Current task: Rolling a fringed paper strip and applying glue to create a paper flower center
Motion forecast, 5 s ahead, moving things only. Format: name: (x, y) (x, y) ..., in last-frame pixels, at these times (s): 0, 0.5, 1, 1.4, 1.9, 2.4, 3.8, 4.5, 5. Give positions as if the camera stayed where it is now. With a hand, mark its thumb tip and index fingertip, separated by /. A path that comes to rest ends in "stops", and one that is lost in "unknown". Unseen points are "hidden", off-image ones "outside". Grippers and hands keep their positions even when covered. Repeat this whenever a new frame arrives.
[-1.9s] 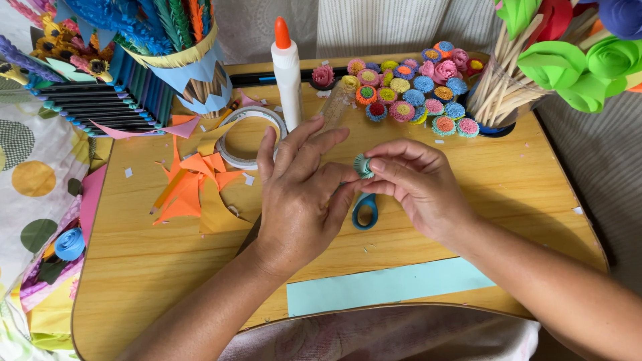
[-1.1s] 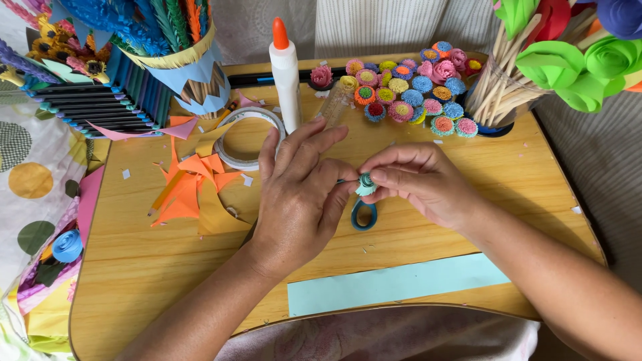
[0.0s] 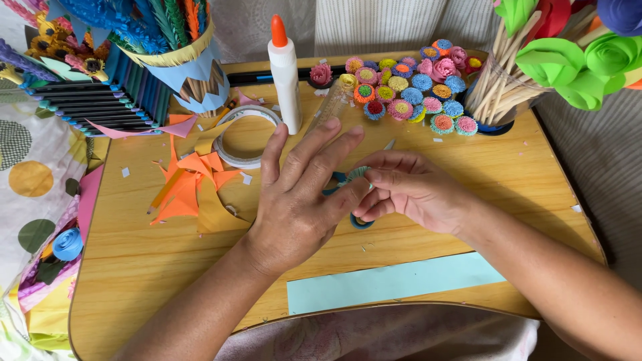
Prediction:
mint fringed paper roll: (360, 175) (359, 169) (364, 154) (370, 151) (372, 147) (367, 149) (372, 163) stops
white glue bottle with orange cap: (285, 78) (285, 78) (285, 78) (285, 78) (306, 96) (250, 81) (268, 102) stops
left hand: (355, 181)/(362, 188) (340, 171)/(335, 161) (327, 147)/(329, 136) (272, 97)/(331, 68) (282, 77)/(287, 66) (284, 108)/(277, 97) (294, 130)/(288, 111) (298, 133)/(292, 114) (302, 135)/(297, 122)
right hand: (374, 179)/(358, 170) (372, 176)/(361, 159) (375, 159)/(368, 143) (380, 155)/(372, 141) (382, 151)/(373, 133) (375, 155)/(366, 135) (383, 174)/(368, 145) (383, 176)/(368, 149) (383, 175)/(367, 150)

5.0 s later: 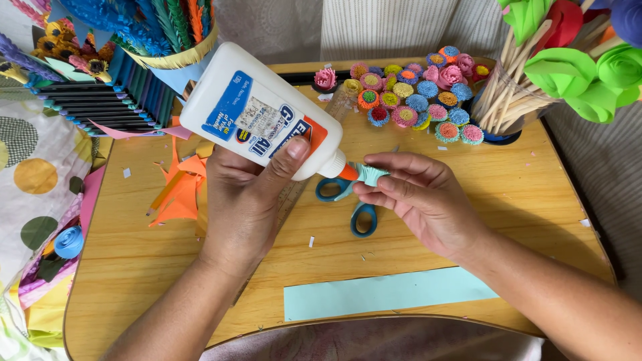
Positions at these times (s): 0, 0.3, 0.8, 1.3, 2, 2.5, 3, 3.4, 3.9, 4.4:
mint fringed paper roll: (372, 174) (372, 172) (372, 165) (368, 167) (367, 169) (369, 170) (377, 177) (379, 180) (385, 174) (385, 174)
white glue bottle with orange cap: (266, 114) (261, 112) (241, 100) (265, 90) (284, 72) (287, 80) stops
left hand: (300, 144)/(295, 130) (298, 141)/(294, 129) (285, 124)/(279, 111) (269, 91)/(264, 73) (296, 90)/(290, 68) (306, 84)/(313, 71) (356, 204)/(356, 171) (339, 188)/(339, 151) (301, 188)/(316, 117) (357, 196)/(349, 179)
right hand: (383, 185)/(368, 160) (386, 182)/(371, 157) (387, 177)/(373, 150) (381, 175)/(369, 154) (380, 177)/(369, 157) (381, 178)/(369, 156) (396, 192)/(382, 161) (397, 193)/(382, 165) (403, 187)/(388, 161) (403, 183)/(389, 159)

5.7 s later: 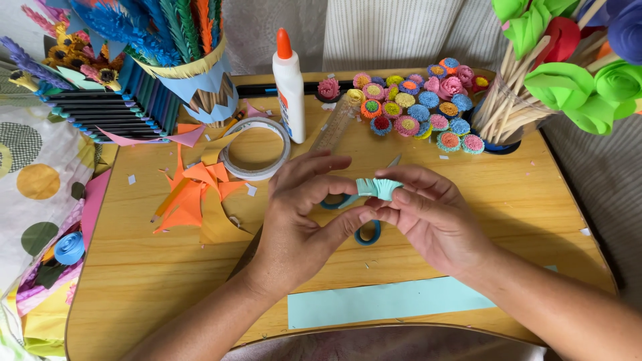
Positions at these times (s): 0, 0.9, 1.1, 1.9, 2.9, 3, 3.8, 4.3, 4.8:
mint fringed paper roll: (380, 189) (373, 196) (374, 196) (382, 179) (382, 183) (379, 187) (374, 205) (366, 210) (366, 208)
left hand: (371, 212)/(358, 191) (367, 210)/(354, 197) (366, 210)/(351, 199) (354, 209)/(374, 186) (343, 196)/(343, 180) (353, 205)/(342, 164) (360, 207)/(376, 178) (370, 212)/(364, 174) (374, 216)/(361, 170)
right hand: (396, 197)/(380, 173) (394, 204)/(376, 182) (393, 204)/(375, 182) (396, 188)/(384, 165) (396, 193)/(383, 166) (394, 198)/(381, 166) (368, 215)/(364, 173) (377, 217)/(362, 161) (377, 214)/(362, 165)

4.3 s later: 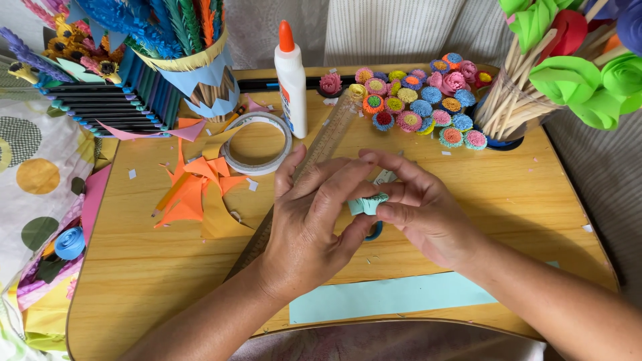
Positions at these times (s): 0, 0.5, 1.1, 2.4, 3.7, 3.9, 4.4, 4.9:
mint fringed paper roll: (368, 205) (368, 203) (369, 201) (373, 202) (385, 197) (380, 203) (363, 199) (360, 200)
left hand: (372, 206)/(367, 168) (376, 211)/(364, 164) (374, 206)/(361, 155) (370, 211)/(361, 154) (369, 204)/(350, 143) (376, 210)/(353, 146) (361, 208)/(337, 141) (349, 204)/(358, 158)
right hand: (380, 212)/(364, 156) (380, 208)/(364, 160) (376, 208)/(366, 156) (380, 211)/(361, 155) (374, 209)/(392, 144) (368, 209)/(382, 153) (362, 215)/(369, 162) (373, 204)/(365, 171)

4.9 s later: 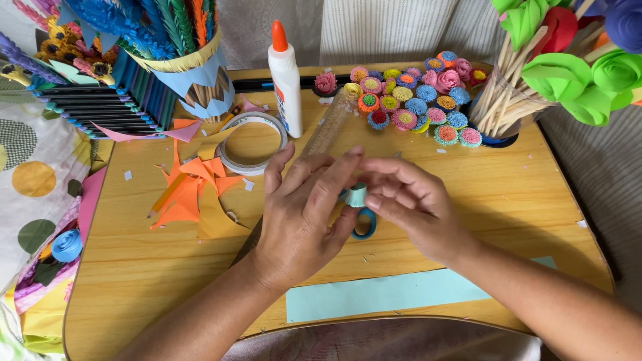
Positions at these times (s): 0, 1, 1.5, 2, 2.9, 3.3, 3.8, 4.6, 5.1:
mint fringed paper roll: (357, 197) (357, 192) (360, 191) (361, 194) (317, 252) (320, 233) (349, 186) (353, 185) (355, 186)
left hand: (346, 201)/(354, 155) (353, 204)/(353, 155) (360, 201)/(357, 160) (372, 204)/(364, 163) (328, 249)/(341, 186) (317, 240)/(341, 211) (345, 194)/(329, 147) (352, 193)/(328, 148) (355, 194)/(330, 148)
right hand: (370, 201)/(361, 168) (372, 199)/(374, 170) (365, 210)/(376, 188) (369, 200)/(374, 188) (376, 189)/(374, 180) (374, 192)/(370, 181) (360, 214)/(367, 189) (372, 195)/(365, 186) (371, 197)/(366, 186)

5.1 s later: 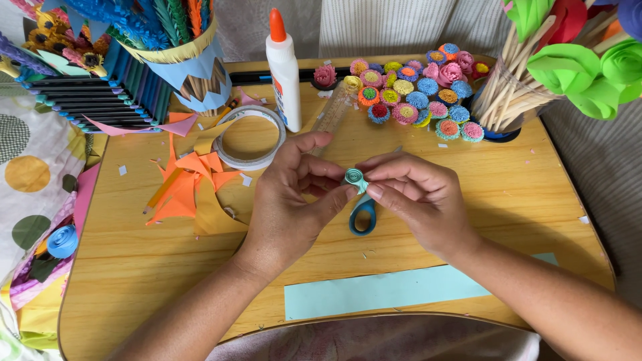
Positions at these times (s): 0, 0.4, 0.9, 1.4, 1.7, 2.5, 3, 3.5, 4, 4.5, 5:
left hand: (355, 189)/(330, 141) (355, 191)/(331, 143) (353, 191)/(334, 146) (354, 191)/(335, 147) (352, 189)/(335, 145) (354, 188)/(336, 147) (353, 188)/(336, 148) (348, 185)/(335, 141) (340, 179)/(335, 142) (334, 199)/(370, 173) (330, 198)/(371, 175)

